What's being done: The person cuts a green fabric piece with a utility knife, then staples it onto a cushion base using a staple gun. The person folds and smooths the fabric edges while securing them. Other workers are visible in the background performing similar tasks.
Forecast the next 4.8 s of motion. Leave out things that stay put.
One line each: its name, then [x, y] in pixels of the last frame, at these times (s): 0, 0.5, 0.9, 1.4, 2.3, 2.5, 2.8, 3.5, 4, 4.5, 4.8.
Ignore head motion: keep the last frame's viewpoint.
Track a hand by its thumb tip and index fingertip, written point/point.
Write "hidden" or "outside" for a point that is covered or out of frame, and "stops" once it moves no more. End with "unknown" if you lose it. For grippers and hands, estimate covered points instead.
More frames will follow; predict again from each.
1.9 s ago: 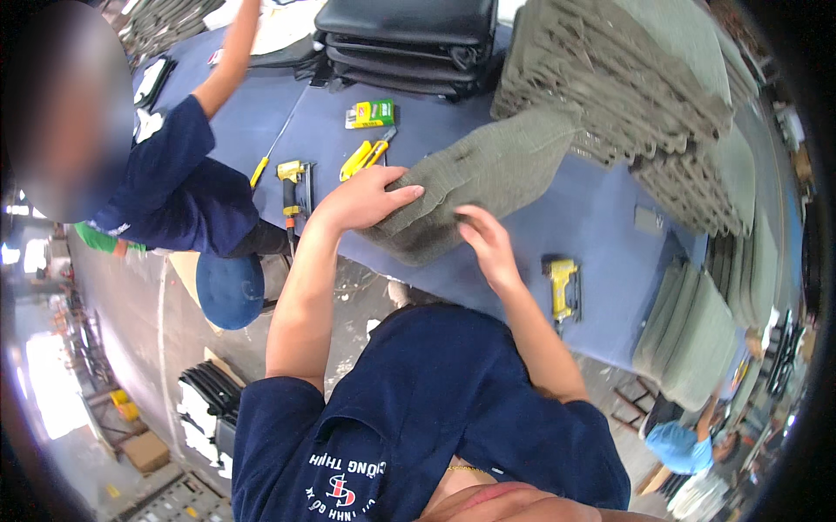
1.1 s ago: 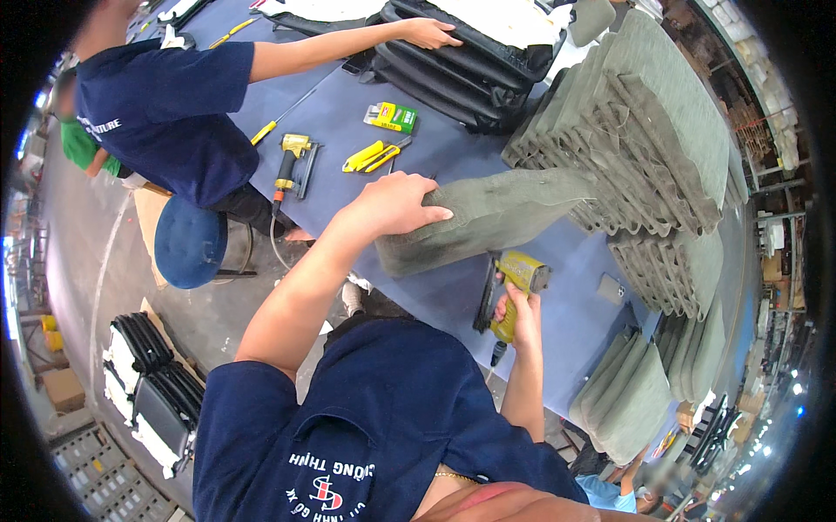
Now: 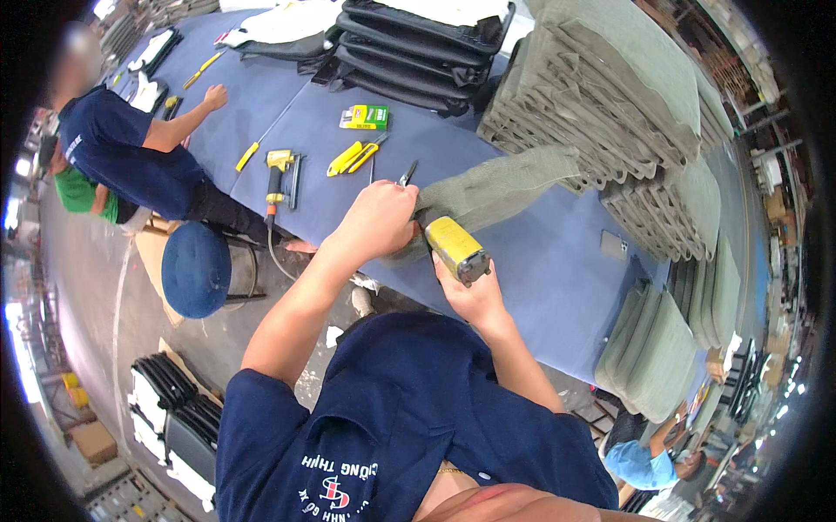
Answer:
green fabric-covered seat cushion: [481, 194] [480, 201] [488, 262] [512, 247] [471, 199] [488, 225] [482, 240] [479, 249] [474, 222] [486, 229] [465, 216]
yellow pneumatic staple gun: [455, 251] [530, 280] [539, 299] [539, 299] [539, 299] [539, 299] [539, 299] [539, 299] [539, 299] [538, 289] [547, 296]
left hand: [405, 223]/[405, 200] [416, 244]/[406, 197] [403, 311]/[416, 263] [399, 254]/[432, 226] [487, 191]/[498, 199] [493, 203]/[506, 200] [506, 188]/[507, 176] [544, 151]/[545, 163] [492, 173]/[487, 140] [510, 219]/[512, 163] [482, 235]/[471, 171]
right hand: [434, 261]/[434, 251] [523, 286]/[530, 279] [582, 226]/[569, 214] [640, 226]/[624, 208] [541, 228]/[560, 198] [557, 236]/[551, 215] [558, 234]/[549, 226] [589, 180]/[570, 169] [519, 224]/[525, 223] [520, 294]/[540, 284] [533, 313]/[553, 299]

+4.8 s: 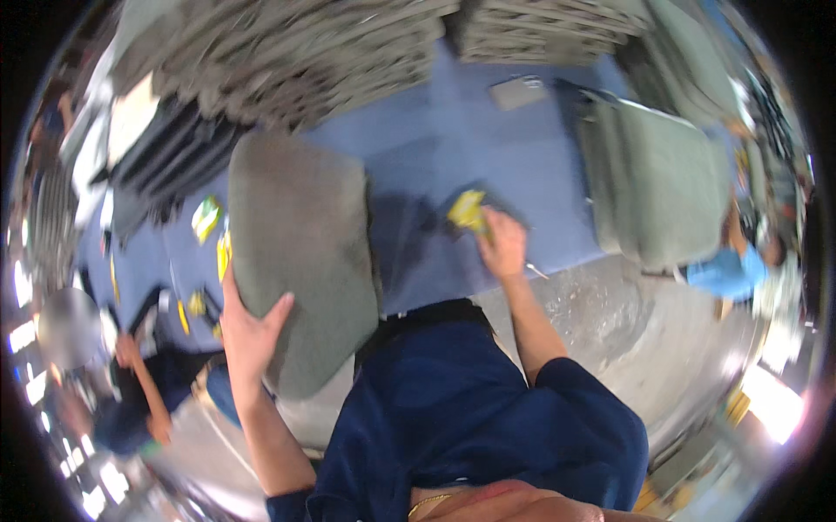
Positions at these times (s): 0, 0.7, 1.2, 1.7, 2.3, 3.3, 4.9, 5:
green fabric-covered seat cushion: [303, 254] [408, 231] [408, 231] [411, 219] [408, 233] [402, 232] [407, 222] [406, 222]
yellow pneumatic staple gun: [474, 217] [554, 206] [554, 206] [564, 203] [524, 291] [521, 282] [512, 279] [511, 279]
left hand: [291, 303]/[236, 259] [343, 251]/[318, 228] [355, 297]/[333, 291] [505, 261]/[496, 251] [503, 257]/[489, 255] [502, 250]/[495, 248] [495, 251]/[488, 249] [494, 251]/[488, 250]
right hand: [480, 237]/[488, 209] [523, 239]/[529, 223] [530, 226]/[538, 201] [555, 215]/[567, 200] [514, 298]/[512, 293] [513, 286]/[512, 284] [499, 286]/[501, 287] [499, 287]/[500, 289]

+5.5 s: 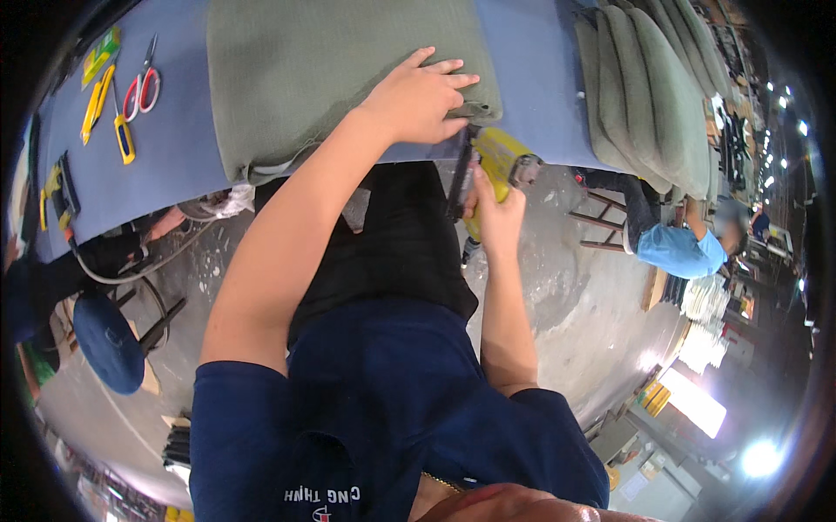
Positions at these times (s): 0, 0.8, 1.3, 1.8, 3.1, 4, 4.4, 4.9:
green fabric-covered seat cushion: [344, 63] [346, 70] [347, 61] [347, 64] [342, 62] [346, 64] [362, 65] [356, 71]
yellow pneumatic staple gun: [498, 163] [484, 150] [485, 144] [477, 147] [462, 142] [493, 178] [493, 202] [499, 183]
left hand: [451, 114]/[442, 110] [451, 98]/[464, 85] [439, 103]/[432, 102] [438, 102]/[425, 102] [429, 98]/[424, 98] [457, 100]/[451, 92] [446, 105]/[433, 99] [426, 111]/[408, 102]
right hand: [473, 167]/[469, 174] [463, 156]/[464, 153] [463, 150]/[464, 149] [455, 151]/[457, 155] [439, 153]/[446, 152] [471, 185]/[469, 185] [474, 209]/[475, 201] [479, 190]/[477, 185]

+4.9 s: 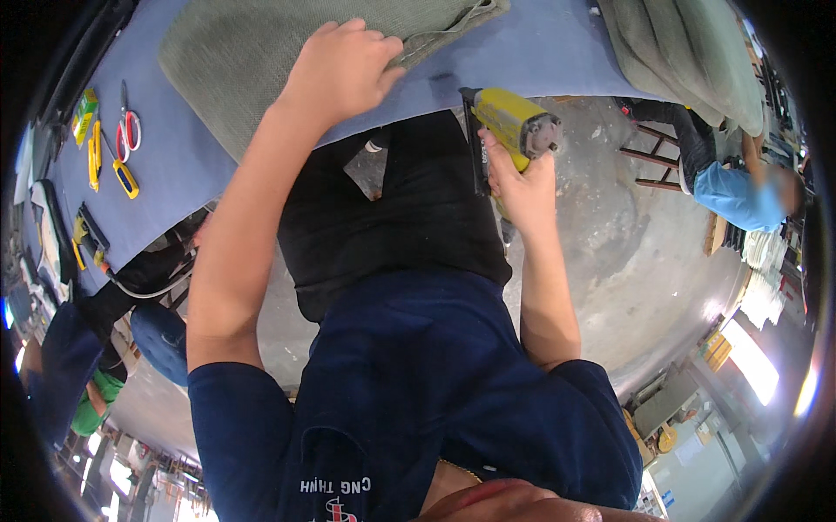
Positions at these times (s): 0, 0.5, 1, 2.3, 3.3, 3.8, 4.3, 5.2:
yellow pneumatic staple gun: [509, 129] [464, 103] [454, 92] [439, 100] [427, 104] [423, 110] [423, 111] [408, 114]
left hand: [401, 63]/[377, 60] [399, 53]/[374, 57] [399, 59]/[384, 58] [379, 73]/[363, 70] [370, 73]/[357, 72] [363, 78]/[353, 77] [358, 82]/[345, 83] [354, 70]/[339, 69]
right hand: [484, 141]/[486, 135] [438, 118]/[441, 110] [431, 109]/[440, 102] [414, 115]/[423, 105] [400, 117]/[411, 108] [394, 124]/[405, 112] [395, 129]/[404, 121] [386, 137]/[397, 125]

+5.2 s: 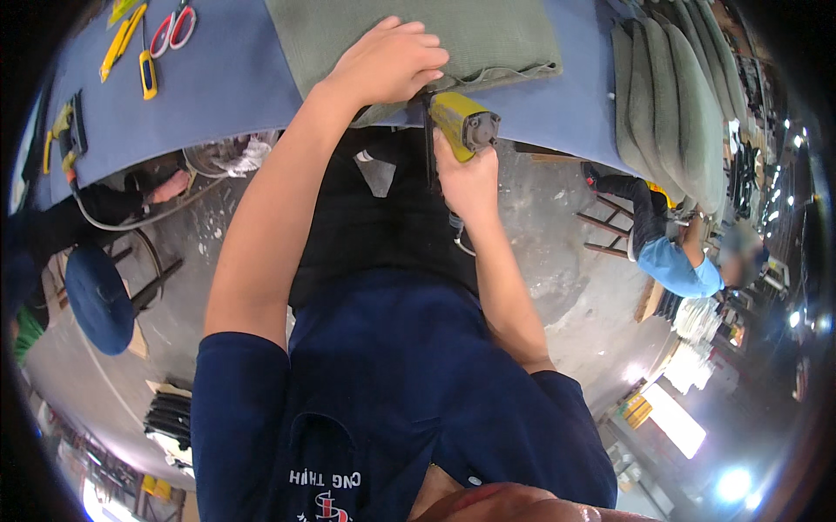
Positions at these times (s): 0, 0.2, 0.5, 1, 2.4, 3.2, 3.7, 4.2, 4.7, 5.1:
green fabric-covered seat cushion: [408, 33] [403, 37] [398, 35] [393, 45] [402, 58] [410, 60] [412, 56] stops
yellow pneumatic staple gun: [460, 127] [486, 157] [499, 177] [488, 155] [464, 151] [455, 151] [459, 155] [460, 151] [444, 148] [446, 154]
left hand: [434, 73]/[423, 65] [359, 52]/[352, 37] [367, 53]/[352, 32] [437, 103]/[411, 93] [422, 100]/[397, 93] [413, 100]/[390, 91] [407, 102]/[385, 95] [406, 110]/[386, 98] [406, 100]/[386, 93] [402, 101]/[378, 93]
right hand: [437, 138]/[442, 132] [459, 168]/[460, 160] [478, 185]/[481, 176] [464, 164]/[467, 154] [442, 157]/[447, 144] [432, 157]/[437, 146] [434, 164]/[439, 152] [432, 162]/[435, 155] [421, 158]/[425, 148] [420, 167]/[422, 158]

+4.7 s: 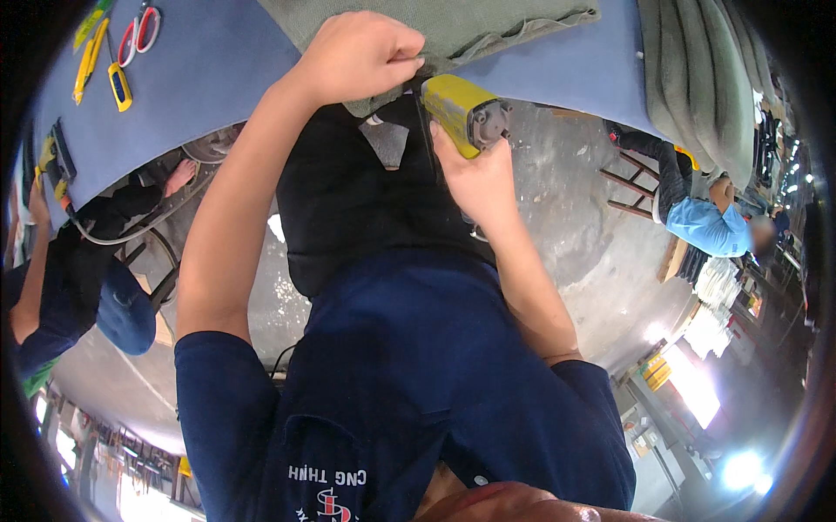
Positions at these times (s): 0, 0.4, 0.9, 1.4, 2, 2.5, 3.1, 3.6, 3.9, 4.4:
green fabric-covered seat cushion: [425, 18] [422, 14] [422, 12] [429, 17] [452, 15] outside [431, 22] [383, 2] [383, 2] outside
yellow pneumatic staple gun: [462, 115] [465, 122] [468, 119] [450, 118] [450, 124] [453, 126] [436, 122] [638, 90] [621, 61] [608, 56]
left hand: [412, 62]/[389, 56] [408, 64]/[378, 58] [407, 70]/[377, 59] [404, 73]/[376, 62] [404, 71]/[368, 62] [401, 70]/[364, 62] [394, 75]/[362, 65] [285, 167]/[277, 135] [298, 120]/[304, 68] [465, 103]/[511, 22]
right hand: [436, 128]/[440, 114] [435, 139]/[438, 127] [433, 136]/[436, 125] [423, 134]/[425, 127] [415, 140]/[421, 121] [419, 146]/[423, 131] [410, 143]/[414, 123] [614, 104]/[627, 93] [599, 71]/[626, 57] [593, 65]/[616, 51]

